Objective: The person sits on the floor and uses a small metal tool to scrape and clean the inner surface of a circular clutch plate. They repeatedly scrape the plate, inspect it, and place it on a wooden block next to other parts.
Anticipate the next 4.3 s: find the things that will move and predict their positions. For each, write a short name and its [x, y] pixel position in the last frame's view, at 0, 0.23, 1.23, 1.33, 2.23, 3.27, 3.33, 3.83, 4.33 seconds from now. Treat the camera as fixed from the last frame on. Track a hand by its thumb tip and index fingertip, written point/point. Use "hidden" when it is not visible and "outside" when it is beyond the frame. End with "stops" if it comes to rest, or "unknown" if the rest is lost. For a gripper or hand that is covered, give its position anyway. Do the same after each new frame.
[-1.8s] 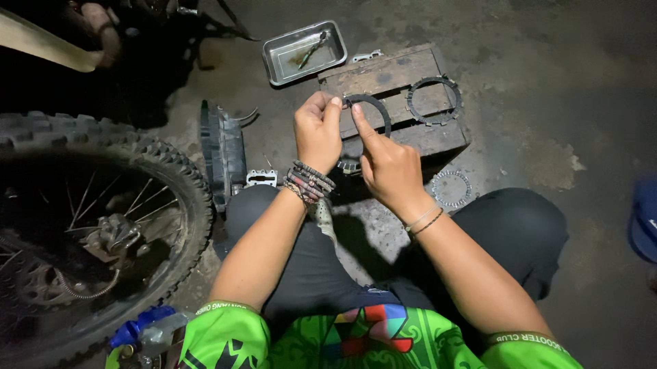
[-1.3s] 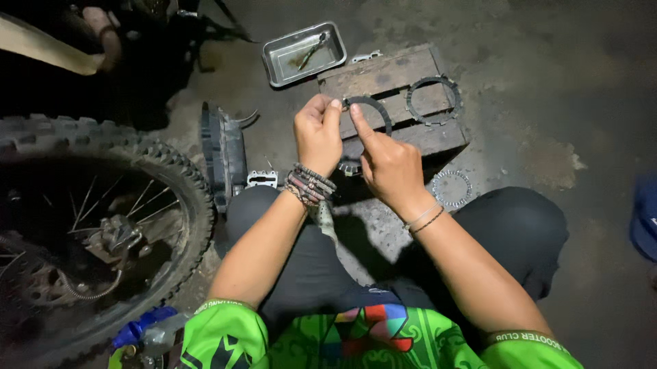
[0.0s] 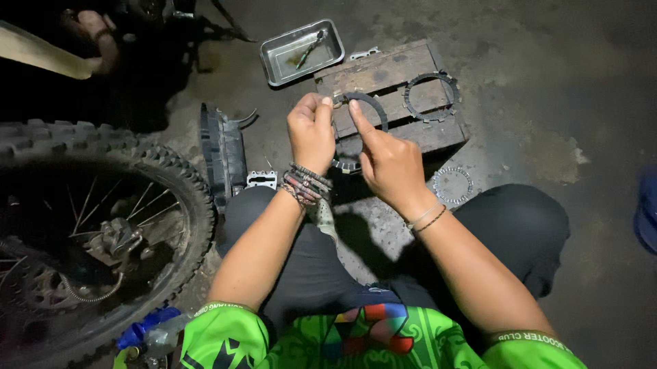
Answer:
left hand: [325, 102]/[332, 115] [325, 100]/[335, 113] [327, 103]/[337, 111] [326, 104]/[336, 112] [329, 103]/[337, 111] [328, 103]/[335, 110] [322, 99]/[328, 107] [318, 101]/[323, 102] [326, 103]/[331, 109]

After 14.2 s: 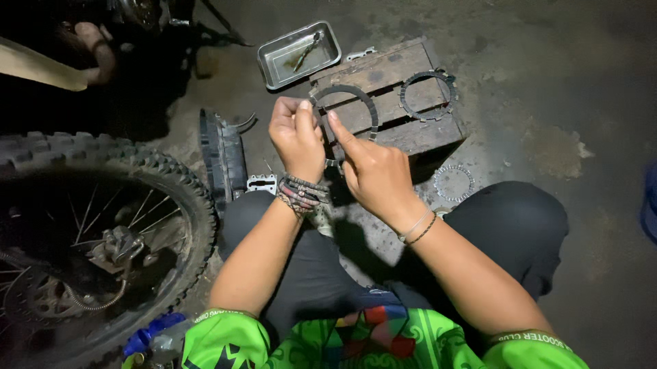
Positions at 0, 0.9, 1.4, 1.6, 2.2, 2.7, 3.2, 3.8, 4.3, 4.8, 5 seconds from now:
left hand: [305, 104]/[310, 109] [315, 107]/[320, 114] [312, 105]/[318, 112] [307, 104]/[313, 111] [318, 109]/[323, 115] [308, 105]/[314, 110] [314, 108]/[320, 116] [305, 104]/[310, 109] [314, 107]/[320, 113] [307, 107]/[313, 118] [307, 106]/[314, 117]

